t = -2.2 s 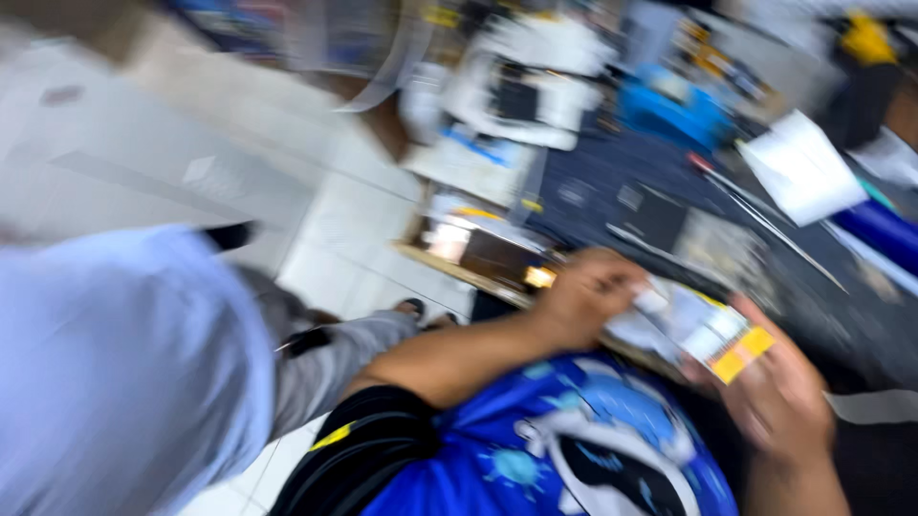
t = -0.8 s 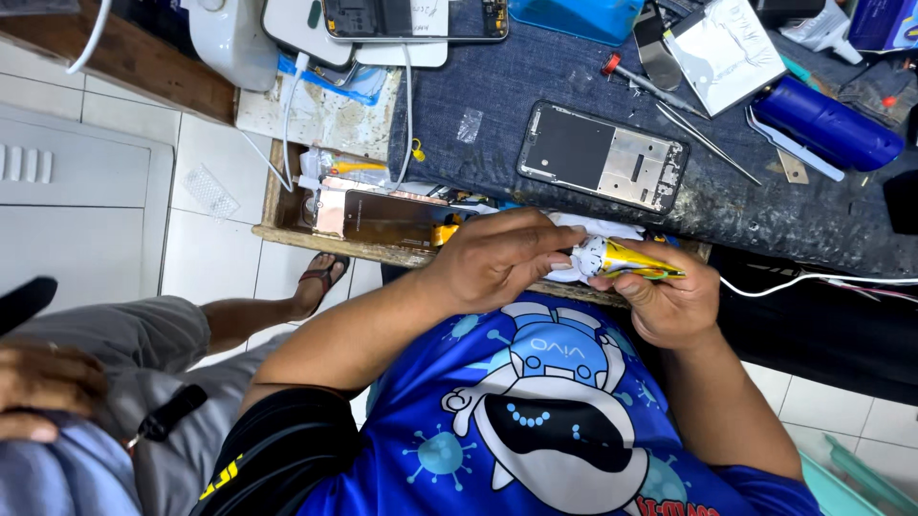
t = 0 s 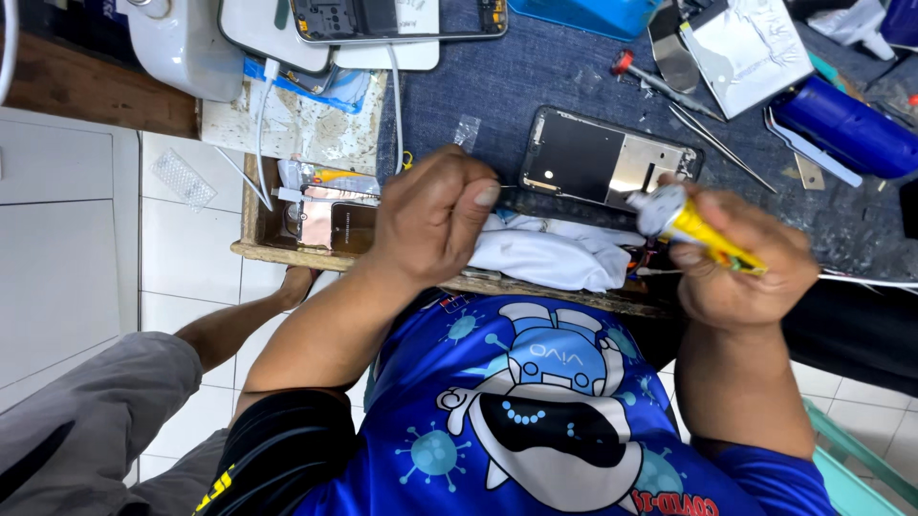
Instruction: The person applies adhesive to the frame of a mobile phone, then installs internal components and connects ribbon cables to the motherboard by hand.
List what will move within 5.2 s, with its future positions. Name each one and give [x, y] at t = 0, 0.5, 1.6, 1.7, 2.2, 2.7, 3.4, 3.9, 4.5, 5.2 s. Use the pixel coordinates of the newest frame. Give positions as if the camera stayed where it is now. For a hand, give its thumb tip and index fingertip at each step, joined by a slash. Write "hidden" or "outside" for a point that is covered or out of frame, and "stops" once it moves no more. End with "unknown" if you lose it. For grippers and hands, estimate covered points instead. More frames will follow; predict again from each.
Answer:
yellow adhesive tube: [691, 228] [597, 125] [590, 120] [590, 121] [590, 114] [591, 112] [582, 124] [587, 133] [592, 138] [606, 144]
left hand: [507, 192]/[494, 189] [541, 228]/[529, 205] [539, 224]/[524, 206] [540, 224]/[524, 207] [541, 225]/[523, 205] [540, 221]/[524, 204] stops
right hand: [661, 240]/[685, 199] [585, 138]/[607, 109] [572, 133]/[591, 103] [573, 134]/[592, 104] [570, 125]/[595, 97] [572, 118]/[598, 92] [568, 125]/[590, 99] [580, 134]/[598, 106] [587, 143]/[603, 112] [602, 145]/[619, 117]

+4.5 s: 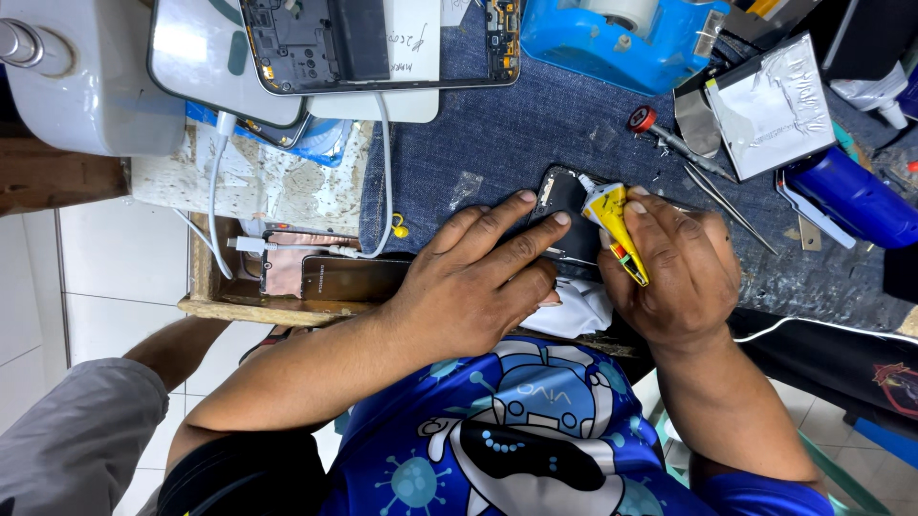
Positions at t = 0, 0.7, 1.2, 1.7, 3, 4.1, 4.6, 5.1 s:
yellow adhesive tube: [614, 226] [627, 232] [632, 234] [642, 238] [660, 247] [667, 253] [673, 256] [682, 259]
right hand: [606, 227]/[630, 204] [621, 229]/[645, 209] [623, 228]/[650, 213] [629, 230]/[660, 218] [647, 238]/[679, 226] [655, 243]/[686, 234] [664, 249]/[693, 241] [674, 253]/[703, 246]

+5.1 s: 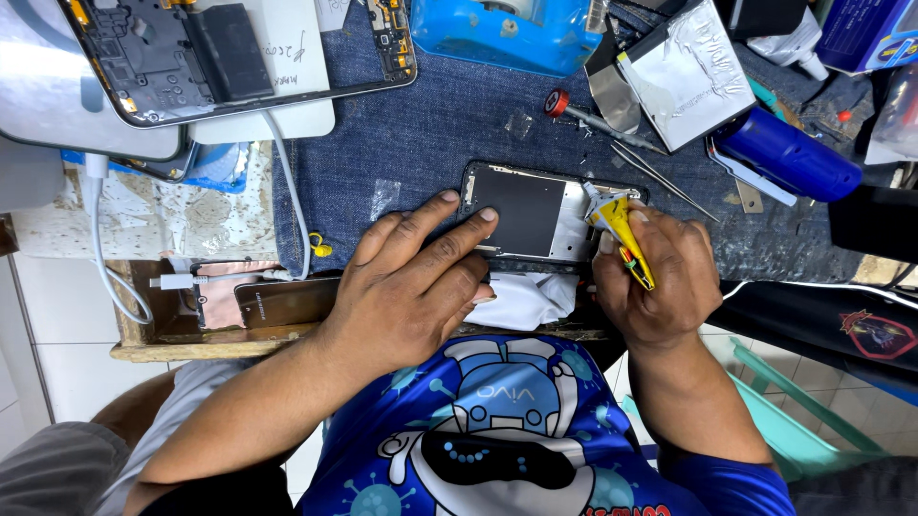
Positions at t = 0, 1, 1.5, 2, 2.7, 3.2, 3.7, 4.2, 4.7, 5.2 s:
yellow adhesive tube: [621, 234] [627, 236] [635, 238] [641, 239] [654, 237] [675, 239] [650, 234] [649, 233] [645, 234] [653, 236]
left hand: [491, 298]/[473, 276] [491, 299]/[472, 277] [493, 299]/[472, 277] [493, 299]/[474, 274] [492, 299]/[470, 276] [574, 320]/[559, 300] [588, 300]/[577, 286] stops
right hand: [614, 228]/[638, 218] [613, 228]/[642, 217] [625, 232]/[649, 221] [635, 234]/[658, 221] [642, 229]/[668, 223] [659, 228]/[696, 219] [628, 223]/[667, 211] [624, 228]/[665, 210] [621, 230]/[663, 212] [623, 239]/[672, 215]

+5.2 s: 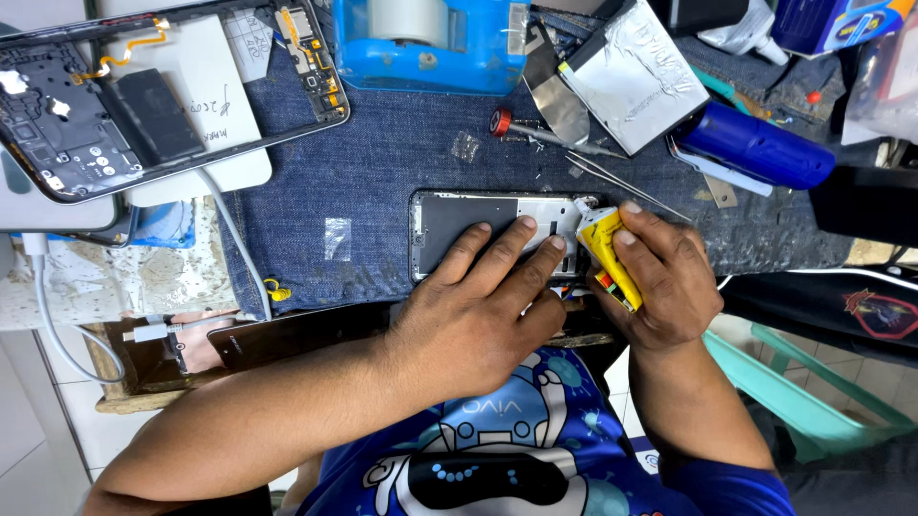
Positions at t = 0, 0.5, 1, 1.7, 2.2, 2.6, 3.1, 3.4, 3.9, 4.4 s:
yellow adhesive tube: [608, 254] [611, 258] [623, 255] [617, 257] [619, 260] [620, 260] [626, 260] [630, 261] [633, 260] [638, 263]
right hand: [581, 257]/[623, 231] [587, 252]/[629, 234] [606, 239]/[641, 234] [593, 253]/[632, 238] [595, 249]/[636, 241] [594, 253]/[636, 241] [603, 247]/[642, 241] [617, 243]/[648, 242] [619, 250]/[646, 245] [628, 252]/[652, 248]

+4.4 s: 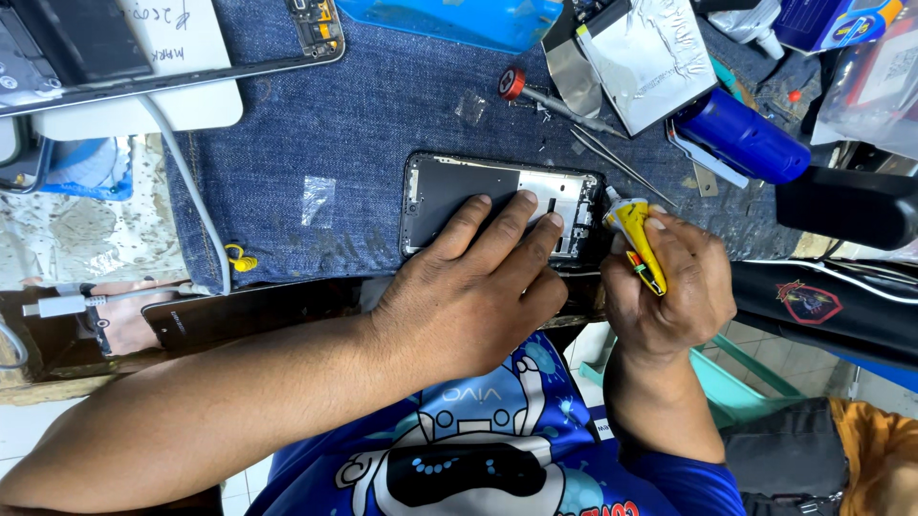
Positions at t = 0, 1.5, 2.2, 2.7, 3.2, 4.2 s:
yellow adhesive tube: [637, 241] [678, 212] [674, 205] [677, 214] stops
right hand: [625, 229]/[654, 225] [662, 211]/[706, 203] [658, 205]/[701, 198] [659, 216]/[702, 208] [664, 212]/[710, 208] [661, 219]/[706, 211]

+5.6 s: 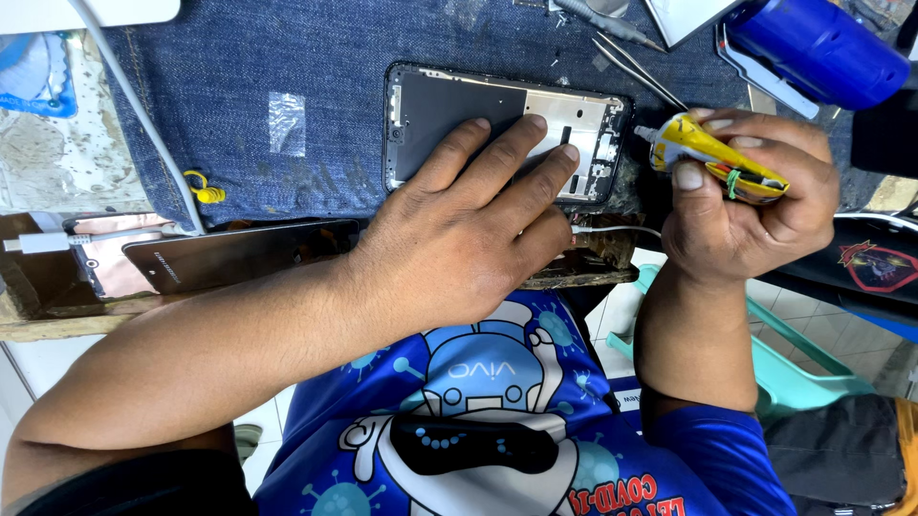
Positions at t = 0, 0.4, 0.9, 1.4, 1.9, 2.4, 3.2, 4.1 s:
yellow adhesive tube: [711, 158] [710, 160] [715, 168] [712, 174] [711, 177] [712, 183] [708, 193] [701, 203]
right hand: [688, 157]/[750, 142] [688, 164]/[748, 144] [691, 176]/[750, 155] [686, 174]/[752, 146] [685, 183]/[743, 157] [687, 191]/[747, 165] [683, 196]/[742, 171] [677, 207]/[722, 185]

